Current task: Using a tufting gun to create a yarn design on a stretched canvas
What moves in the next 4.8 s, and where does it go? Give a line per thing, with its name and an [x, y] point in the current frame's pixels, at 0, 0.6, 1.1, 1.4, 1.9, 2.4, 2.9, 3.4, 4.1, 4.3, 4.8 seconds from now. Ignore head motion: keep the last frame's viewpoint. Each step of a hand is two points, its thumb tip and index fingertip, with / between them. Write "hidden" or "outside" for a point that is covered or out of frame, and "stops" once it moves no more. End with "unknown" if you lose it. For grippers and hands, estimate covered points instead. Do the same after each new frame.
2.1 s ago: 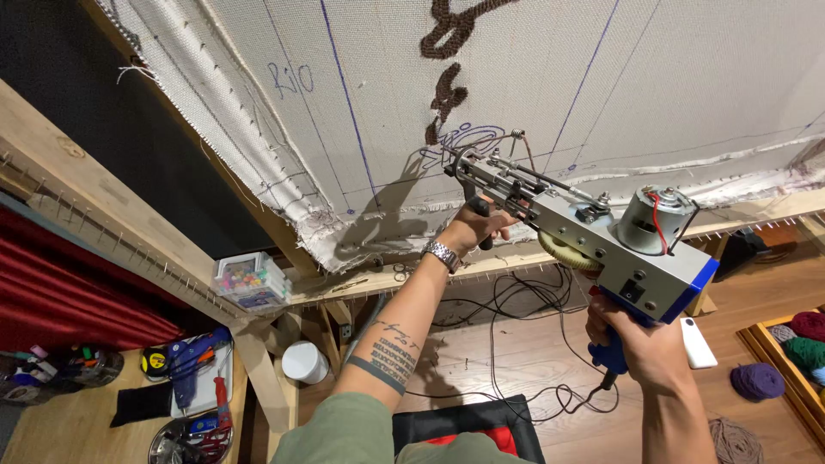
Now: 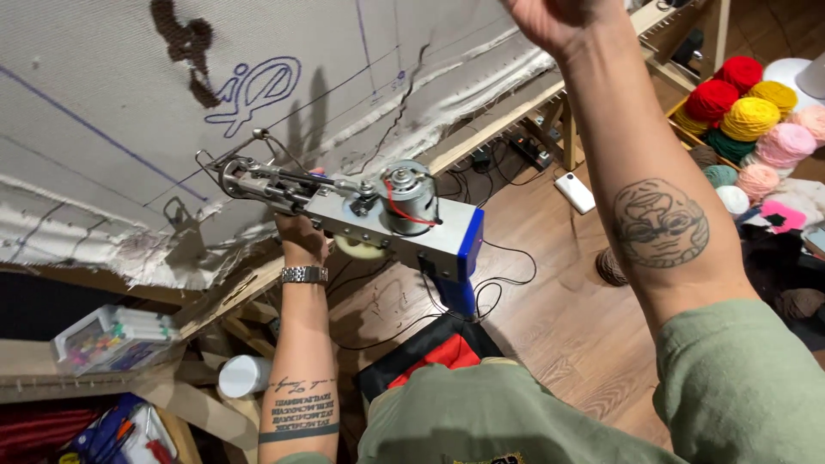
silver and blue tufting gun: [374, 222] [383, 193] [427, 146] [434, 143] [436, 138] [427, 132] [414, 136] [398, 130] [362, 150] [341, 157] [378, 170]
left hand: [342, 209]/[328, 201] [322, 207]/[310, 206] [331, 176]/[323, 178] [337, 162]/[330, 165] [339, 152]/[322, 180] [342, 151]/[337, 163] [340, 151]/[337, 148] [338, 149]/[330, 138] [318, 149]/[312, 145] [300, 153]/[297, 148] [314, 158]/[307, 151]
right hand: outside [470, 227]/[439, 183] [445, 206]/[452, 209] [442, 199]/[453, 205] [445, 190]/[453, 182] [427, 191]/[442, 188] [410, 197]/[422, 204] [398, 199]/[405, 214] [337, 207]/[359, 219] [330, 218]/[354, 226] [374, 233]/[392, 254]

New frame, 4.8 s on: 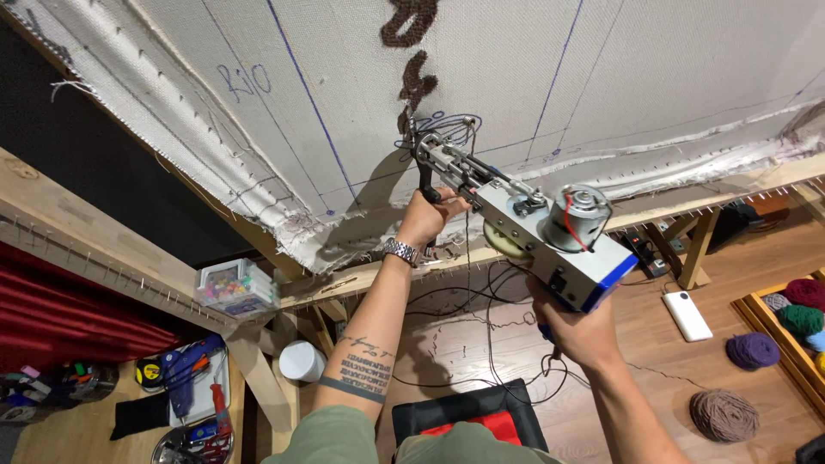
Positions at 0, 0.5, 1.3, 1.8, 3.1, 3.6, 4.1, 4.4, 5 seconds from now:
silver and blue tufting gun: [531, 232] [540, 237] [536, 233] [499, 217] [504, 203] [504, 199] [502, 202] [504, 212] [507, 197]
left hand: [467, 202]/[461, 194] [476, 208]/[466, 200] [474, 203]/[467, 197] [451, 188]/[443, 183] [449, 172]/[438, 164] [445, 167]/[435, 160] [440, 164]/[434, 160] [425, 176]/[429, 171] [441, 159]/[429, 164]
right hand: [525, 287]/[535, 312] [540, 296]/[547, 319] [531, 289]/[540, 314] [495, 273]/[510, 256] [494, 255]/[494, 274] [489, 248]/[490, 276] [489, 251]/[486, 235] [480, 263]/[488, 298] [482, 247]/[478, 251]

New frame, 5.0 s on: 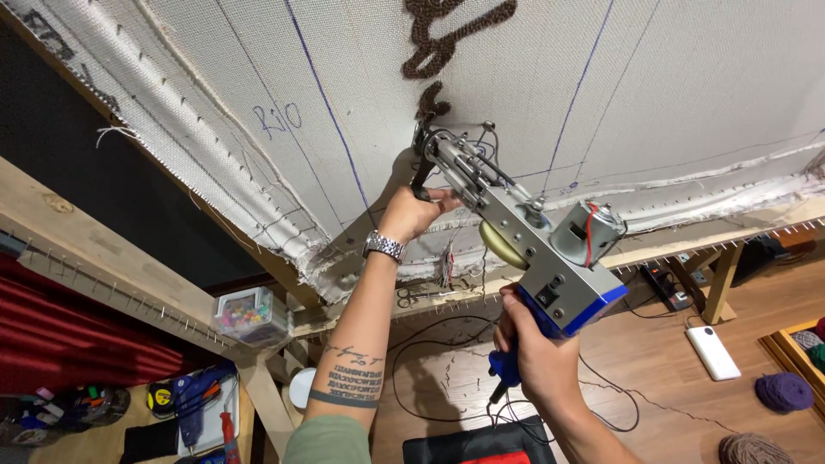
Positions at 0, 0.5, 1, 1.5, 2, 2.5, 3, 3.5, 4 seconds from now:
silver and blue tufting gun: [531, 242] [533, 240] [534, 237] [584, 257] [644, 272] [694, 280] [682, 266] [658, 268] [634, 283]
left hand: [463, 201]/[451, 205] [459, 197]/[455, 197] [465, 189]/[452, 198] [491, 218]/[488, 203] [540, 237]/[517, 240] [565, 231]/[557, 239] [450, 166]/[429, 140] [443, 164]/[423, 143] [508, 264]/[496, 239]
right hand: [507, 296]/[503, 298] [505, 289]/[500, 295] [506, 289]/[505, 304] [569, 318]/[572, 325] [633, 339]/[636, 343] [669, 344]/[651, 327] [666, 335]/[675, 332] [655, 337]/[659, 336] [640, 354]/[640, 341]

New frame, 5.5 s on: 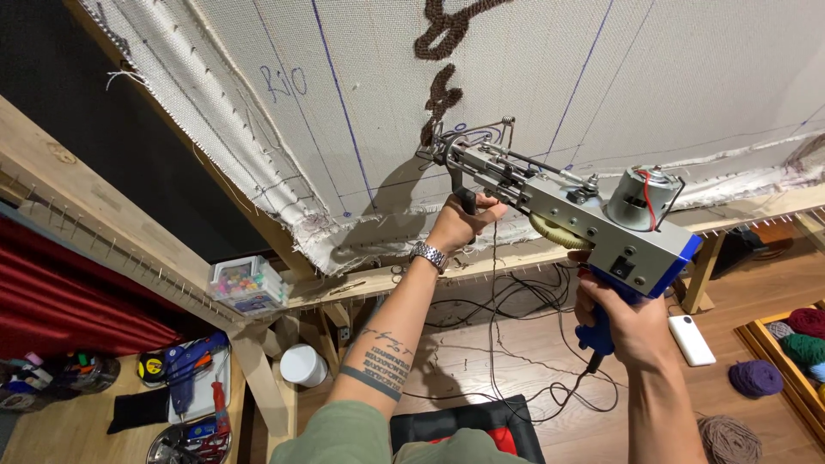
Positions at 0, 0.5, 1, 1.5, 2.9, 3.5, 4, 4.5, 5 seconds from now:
silver and blue tufting gun: [584, 223] [567, 218] [518, 217] [514, 205] [626, 229] [624, 239] [600, 241] [597, 238] [596, 230]
left hand: [504, 208]/[498, 207] [497, 202]/[490, 195] [470, 189]/[460, 185] [469, 180]/[462, 173] [533, 189]/[530, 188] [439, 147]/[448, 148] [481, 226]/[488, 197] [520, 214]/[512, 228] [518, 216]/[518, 214]
right hand: [585, 283]/[588, 285] [559, 269]/[560, 271] [512, 268]/[515, 258] [508, 251]/[506, 246] [619, 290]/[624, 282] [624, 305]/[626, 290] [608, 301]/[606, 289] [607, 296]/[602, 285] [599, 287]/[600, 282]

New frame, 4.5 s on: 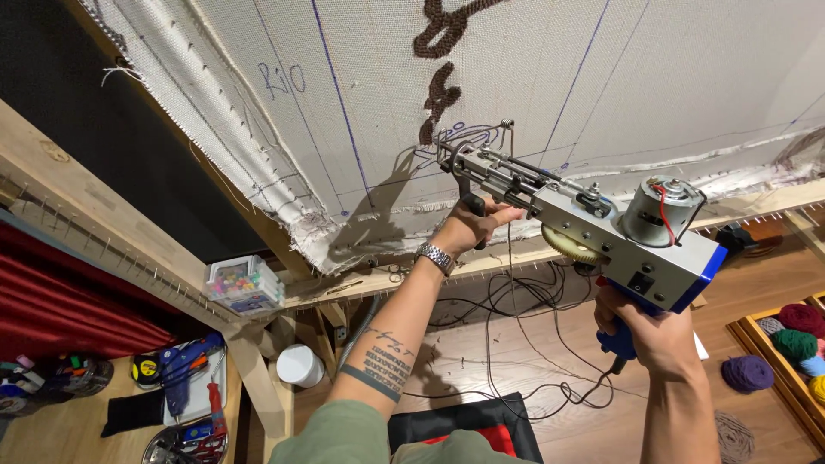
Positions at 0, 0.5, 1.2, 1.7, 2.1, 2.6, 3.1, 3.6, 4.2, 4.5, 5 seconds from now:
silver and blue tufting gun: [597, 236] [596, 227] [580, 217] [584, 218] [593, 229] [588, 222] [550, 208] [521, 207] [521, 195] [531, 200] [609, 225]
left hand: [520, 212]/[512, 226] [518, 214]/[517, 212] [513, 205]/[509, 207] [514, 205]/[488, 204] [517, 210]/[484, 210] [513, 204]/[507, 207] [492, 189]/[486, 177] [472, 179]/[472, 177] [472, 169]/[474, 166] [475, 170]/[473, 172] [520, 197]/[486, 200]
right hand: [608, 293]/[602, 282] [600, 284]/[600, 279] [583, 271]/[587, 267] [588, 276]/[590, 272] [598, 283]/[595, 279] [589, 276]/[590, 272] [549, 260]/[553, 272] [517, 259]/[512, 270] [518, 245]/[519, 238] [528, 253]/[527, 241] [612, 290]/[613, 276]

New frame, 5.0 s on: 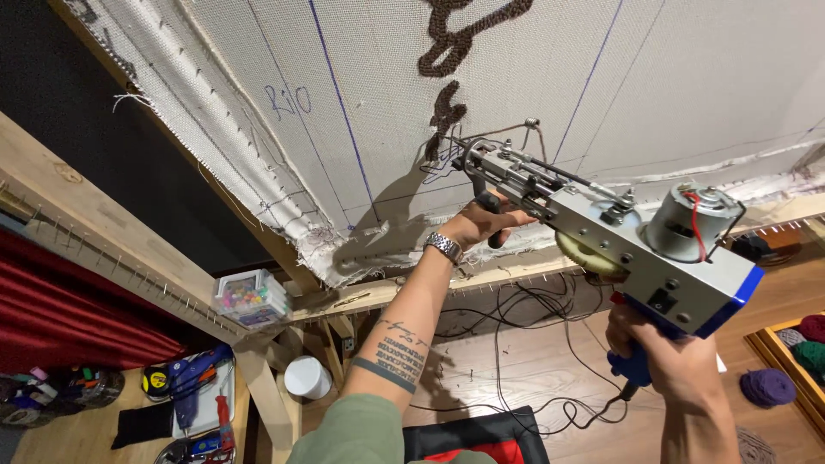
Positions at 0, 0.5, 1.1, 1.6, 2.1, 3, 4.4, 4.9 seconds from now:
silver and blue tufting gun: [616, 245] [619, 256] [670, 265] [720, 249] [661, 237] [683, 240] [556, 250] [534, 252]
left hand: [524, 214]/[491, 217] [541, 241]/[535, 257] [571, 243]/[565, 256] [596, 213]/[597, 220] [562, 240]/[544, 239] [572, 238]/[554, 250] [478, 247]/[471, 247] [443, 250]/[440, 256]
right hand: [620, 314]/[621, 298] [640, 321]/[636, 313] [678, 328]/[669, 314] [713, 317]/[703, 300] [694, 308]/[692, 295] [724, 311]/[717, 295] [735, 145]/[708, 131] [604, 243]/[598, 256]

